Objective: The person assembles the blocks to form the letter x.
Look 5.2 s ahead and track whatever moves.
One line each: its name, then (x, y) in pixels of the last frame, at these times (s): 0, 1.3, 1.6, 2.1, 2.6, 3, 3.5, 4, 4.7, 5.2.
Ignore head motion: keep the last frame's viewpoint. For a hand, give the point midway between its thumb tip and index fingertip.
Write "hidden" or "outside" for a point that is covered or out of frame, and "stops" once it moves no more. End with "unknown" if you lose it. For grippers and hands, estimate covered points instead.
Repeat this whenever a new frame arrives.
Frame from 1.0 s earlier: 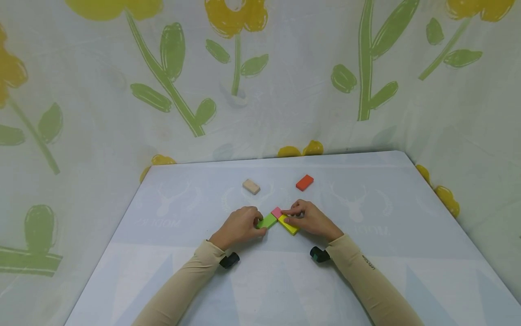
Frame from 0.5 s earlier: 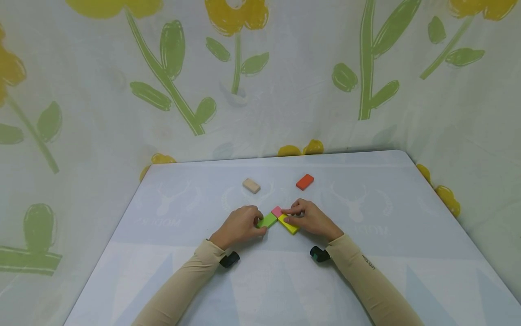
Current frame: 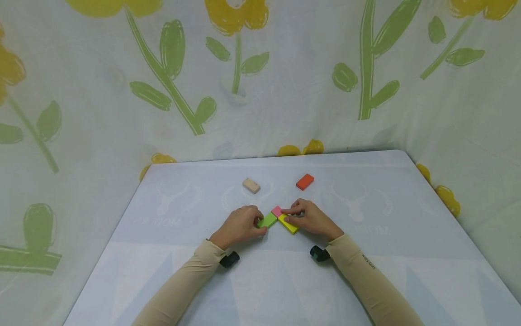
left hand: (263, 226) (261, 215) (258, 201) (263, 199) (262, 201) (265, 206) (268, 212) (270, 216) stops

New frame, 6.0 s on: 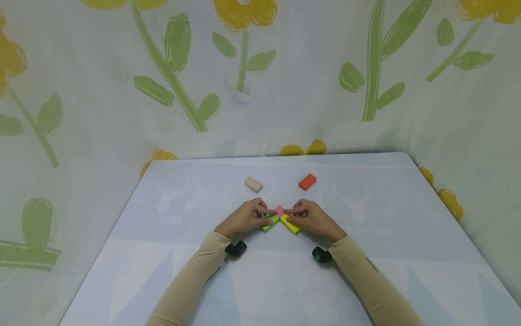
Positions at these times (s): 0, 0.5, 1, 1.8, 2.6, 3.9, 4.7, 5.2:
right hand: (284, 217) (284, 217) (285, 213) (309, 192) (323, 176) (312, 178) (310, 180) (309, 181)

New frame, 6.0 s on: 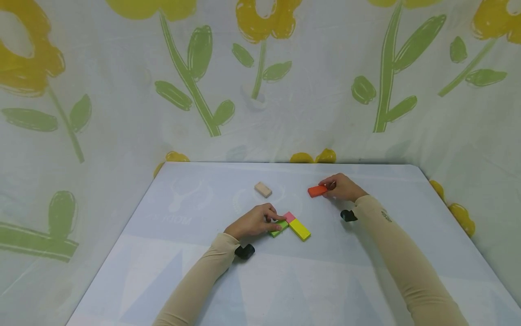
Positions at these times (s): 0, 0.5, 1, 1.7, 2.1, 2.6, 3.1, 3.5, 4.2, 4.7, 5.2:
red-orange rectangular block: (317, 191) (319, 191) (319, 193) (321, 193) (320, 195) (319, 195) (316, 197) (314, 198) (312, 200) (310, 201) (309, 204)
right hand: (320, 191) (321, 192) (323, 193) (324, 193) (324, 194) (321, 195) (319, 195) (316, 197) (315, 198) (313, 200) (312, 202)

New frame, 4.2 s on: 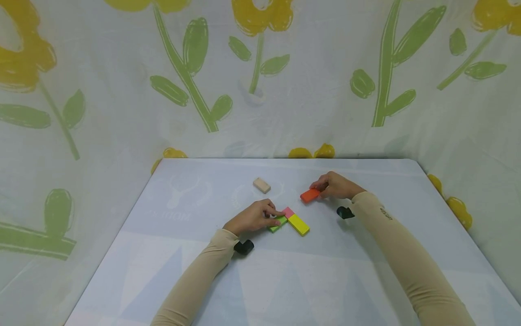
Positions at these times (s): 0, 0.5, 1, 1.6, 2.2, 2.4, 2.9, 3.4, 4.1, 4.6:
red-orange rectangular block: (310, 196) (309, 197) (308, 199) (305, 201) (302, 203) stops
right hand: (314, 194) (312, 196) (310, 197) (307, 199) (305, 201) (304, 201) stops

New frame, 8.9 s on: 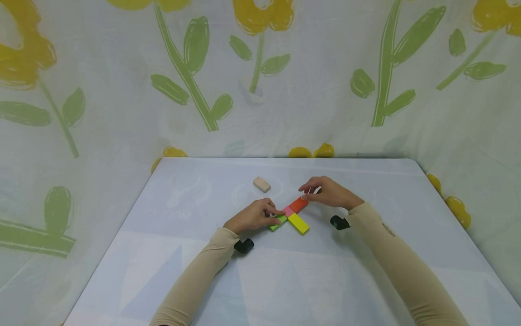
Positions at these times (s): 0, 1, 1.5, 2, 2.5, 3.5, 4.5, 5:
right hand: (300, 196) (303, 202) (303, 205) (303, 209) (300, 213) stops

